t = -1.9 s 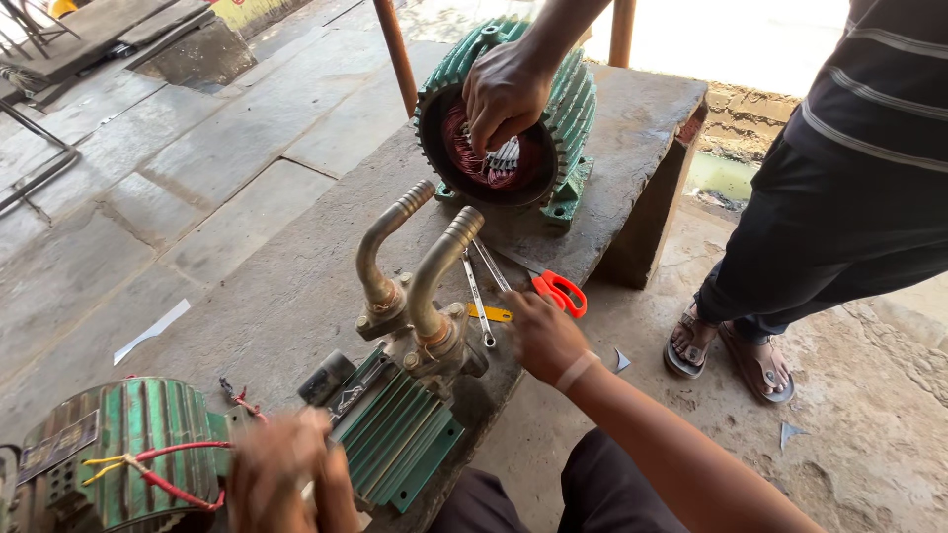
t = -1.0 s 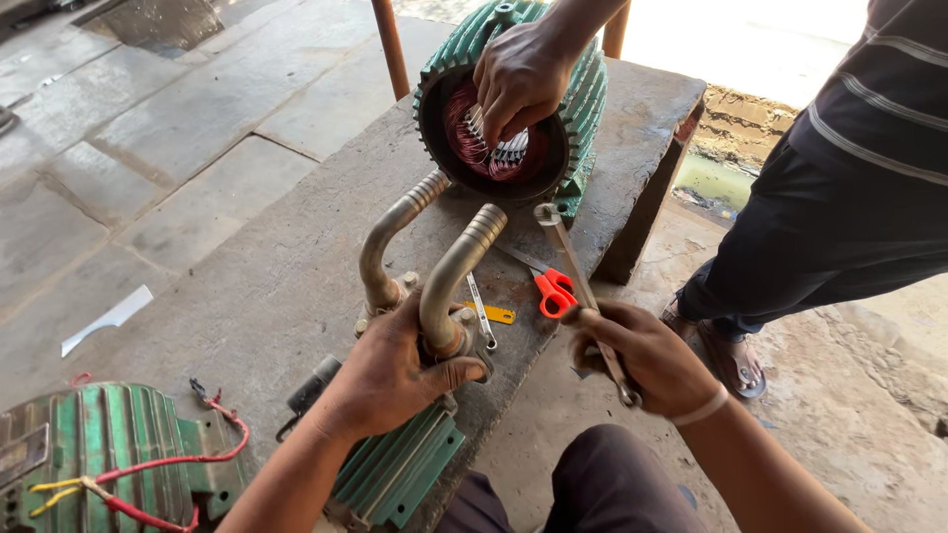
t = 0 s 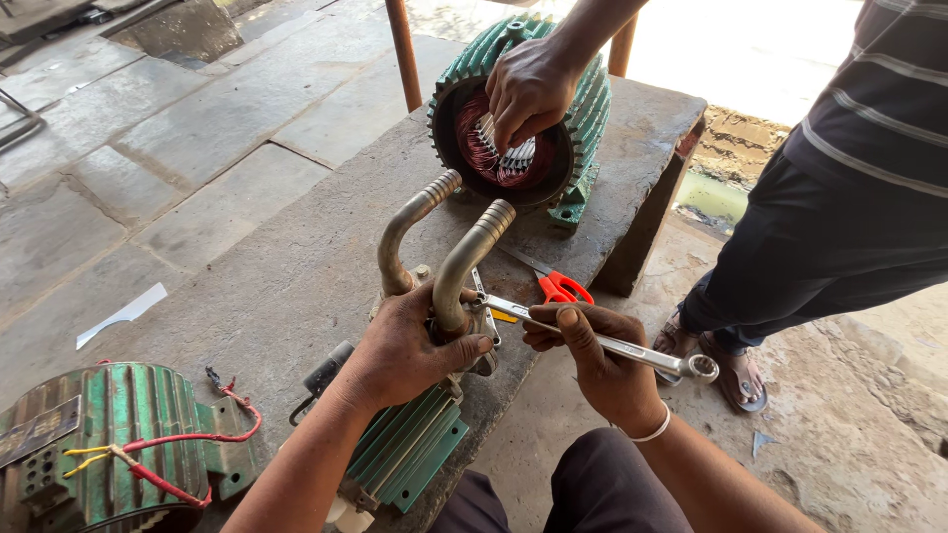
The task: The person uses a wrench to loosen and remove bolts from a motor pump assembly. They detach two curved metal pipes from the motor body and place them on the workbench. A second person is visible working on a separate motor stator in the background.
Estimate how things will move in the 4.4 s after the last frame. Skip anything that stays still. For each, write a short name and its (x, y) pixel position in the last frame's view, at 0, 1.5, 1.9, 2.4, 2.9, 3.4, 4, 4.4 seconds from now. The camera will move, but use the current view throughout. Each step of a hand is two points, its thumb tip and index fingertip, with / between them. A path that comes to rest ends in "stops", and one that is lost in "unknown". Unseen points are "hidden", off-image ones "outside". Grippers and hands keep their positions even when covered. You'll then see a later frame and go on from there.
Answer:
large silver ring wrench: (595, 339) (568, 303) (569, 282) (541, 262) (516, 244) (542, 264) (528, 241) (598, 327)
green motor pump with two curved pipes: (412, 394) (427, 372) (427, 360) (418, 362) (406, 387) (425, 376) (420, 365) (402, 359)
left hand: (492, 345)/(470, 298) (541, 230)/(503, 215) (503, 243)/(491, 205) (503, 264)/(503, 225) (501, 263)/(501, 210) (511, 258)/(507, 203) (491, 221)/(475, 178) (494, 213)/(483, 170)
right hand: (566, 321)/(536, 311) (578, 325)/(631, 315) (597, 270)/(638, 278) (467, 201)/(461, 190) (520, 202)/(523, 202) (575, 238)/(570, 230) (563, 224)/(568, 214) (635, 351)/(613, 314)

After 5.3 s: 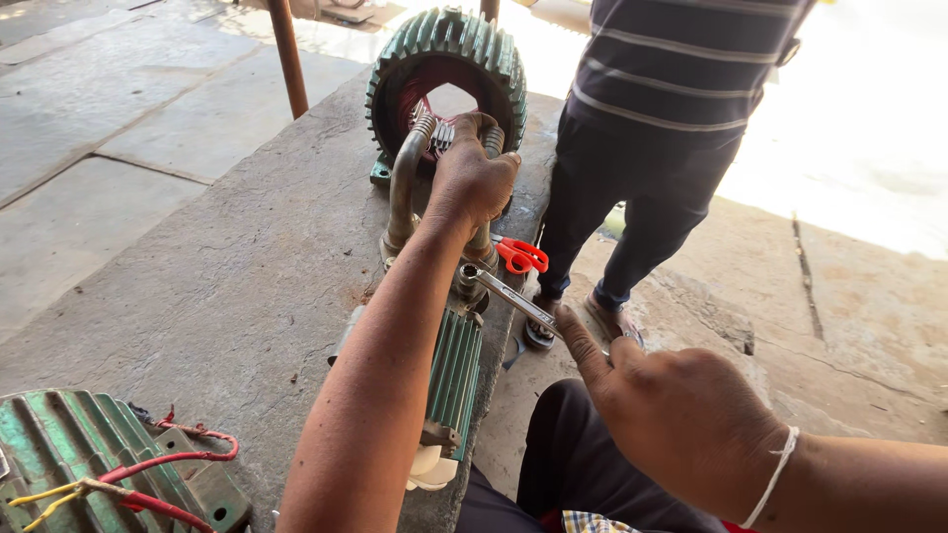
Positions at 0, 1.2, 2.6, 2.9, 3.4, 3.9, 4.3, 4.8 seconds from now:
large silver ring wrench: (541, 315) (520, 241) (556, 285) (561, 259) (500, 186) (497, 366) (325, 325) (378, 265)
green motor pump with two curved pipes: (443, 318) (445, 319) (442, 337) (442, 333) (441, 337) stops
left hand: (515, 155)/(488, 118) (491, 183)/(468, 145) (464, 317)/(460, 297) (467, 315)/(457, 306) (465, 318)/(454, 314) (532, 359)/(487, 337) (405, 314)/(378, 348) (448, 282)/(419, 307)
right hand: (624, 384)/(571, 313) (524, 201)/(529, 202) (614, 326)/(568, 273) (609, 259)/(567, 248) (502, 218)/(484, 193) (559, 395)/(544, 379) (495, 279)/(481, 268) (501, 281)/(479, 262)

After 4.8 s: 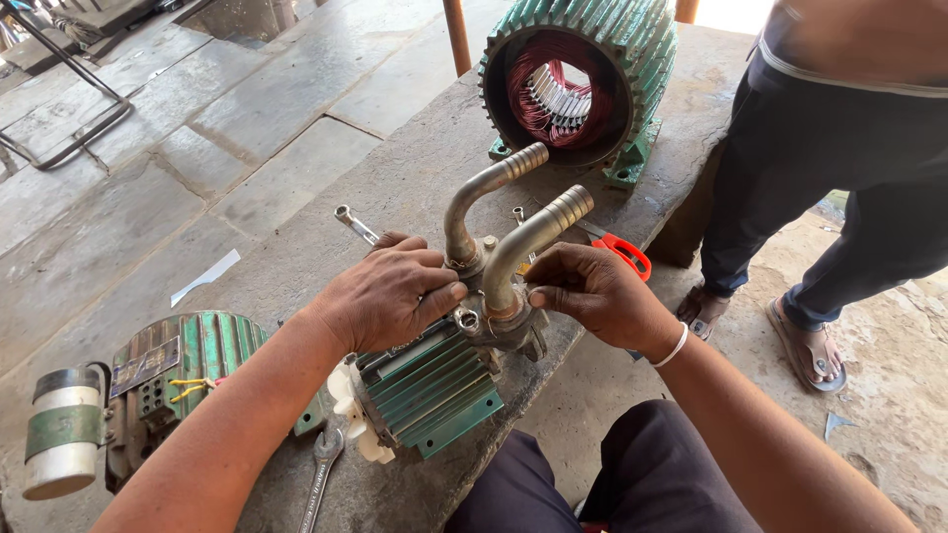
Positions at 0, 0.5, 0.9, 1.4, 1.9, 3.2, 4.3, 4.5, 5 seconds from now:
large silver ring wrench: (403, 266) (358, 312) (455, 360) (389, 262) (407, 263) (360, 289) (545, 430) (633, 378) (477, 215)
left hand: (464, 294)/(449, 309) (440, 316)/(412, 341) (488, 369)/(484, 366) (470, 293)/(460, 298) (470, 300)/(466, 290) (448, 294)/(430, 313) (507, 353)/(509, 347) (452, 339)/(448, 304) (474, 330)/(459, 316)
right hand: (535, 297)/(525, 270) (527, 297)/(525, 279) (523, 296)/(521, 284) (525, 295)/(520, 284) (527, 293)/(515, 281) (522, 295)/(515, 284) (546, 426)/(523, 394) (626, 345)/(601, 326) (556, 245)/(530, 240)

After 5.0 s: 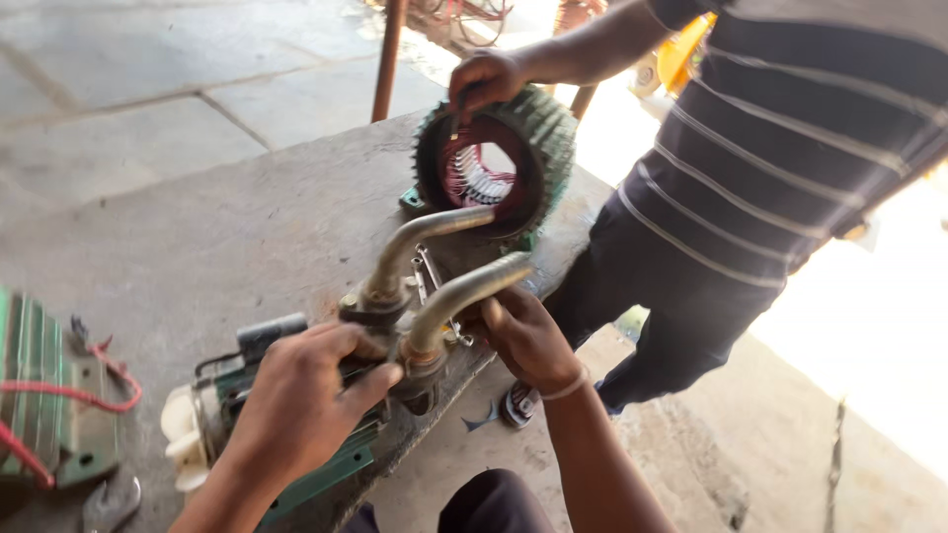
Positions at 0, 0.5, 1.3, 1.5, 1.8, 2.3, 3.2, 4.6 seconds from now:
left hand: (409, 370)/(391, 351) (418, 368)/(395, 351) (409, 366)/(402, 328) (412, 366)/(390, 346) (408, 368)/(397, 351) (411, 369)/(389, 352) (416, 365)/(419, 337) (415, 361)/(413, 335)
right hand: (496, 307)/(468, 295) (472, 331)/(459, 311) (459, 338)/(447, 322) (465, 339)/(451, 310) (466, 333)/(449, 314) (468, 342)/(451, 312) (467, 329)/(444, 312) (461, 332)/(450, 307)

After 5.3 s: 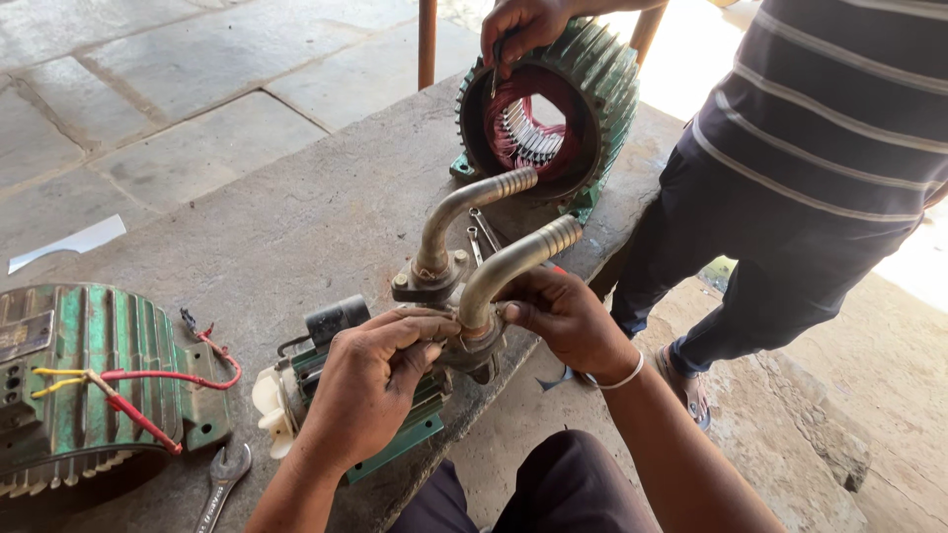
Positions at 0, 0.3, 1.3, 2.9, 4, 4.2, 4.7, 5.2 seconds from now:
hex flange bolt: (444, 339) (445, 341) (453, 349) hidden hidden hidden (445, 390) hidden
left hand: (435, 351)/(455, 331) (443, 353)/(457, 328) (457, 360)/(450, 339) (484, 298)/(492, 289) unknown
right hand: (507, 312)/(491, 291) (507, 316)/(493, 293) (503, 321)/(491, 300) (487, 324)/(478, 307) (502, 313)/(481, 313) (525, 291)/(503, 295) (581, 364)/(579, 327) (608, 154)/(568, 187)

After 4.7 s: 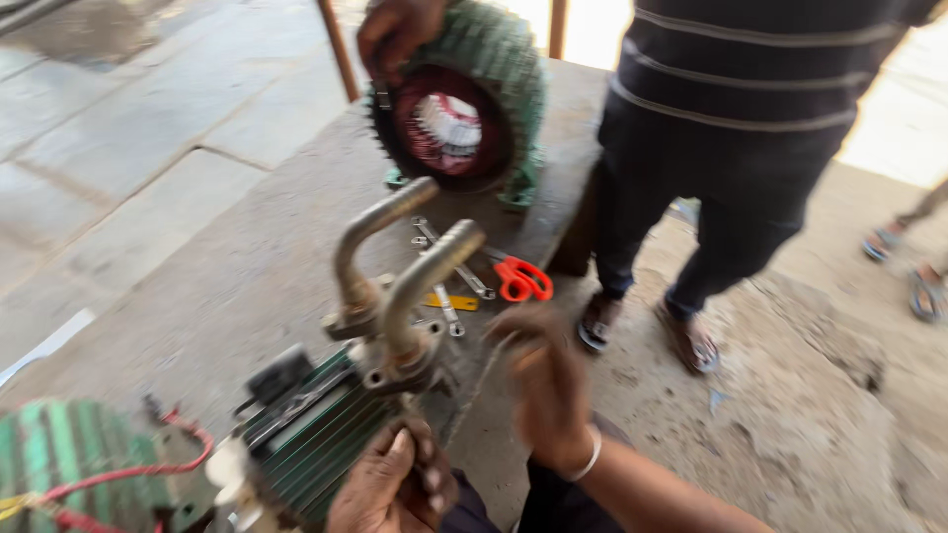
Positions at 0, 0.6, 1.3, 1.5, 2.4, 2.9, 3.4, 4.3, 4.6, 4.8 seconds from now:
green motor pump with two curved pipes: (350, 397) (350, 397) (350, 397) (352, 408) (365, 382) (360, 375) stops
left hand: (399, 429)/(414, 421) (352, 323)/(356, 306) (363, 326)/(327, 282) (359, 326)/(328, 280) (348, 324)/(318, 276) (389, 280)/(392, 250) (247, 261)/(238, 237) (299, 248)/(313, 248) (315, 247)/(317, 251) (325, 247)/(316, 257)
right hand: (522, 355)/(513, 317) (497, 133)/(468, 177) (566, 157)/(498, 168) (566, 168)/(501, 169) (534, 154)/(473, 154) (590, 254)/(541, 273) (642, 334)/(612, 340) (465, 307)/(461, 272) (454, 281)/(468, 266) (462, 278)/(471, 269)

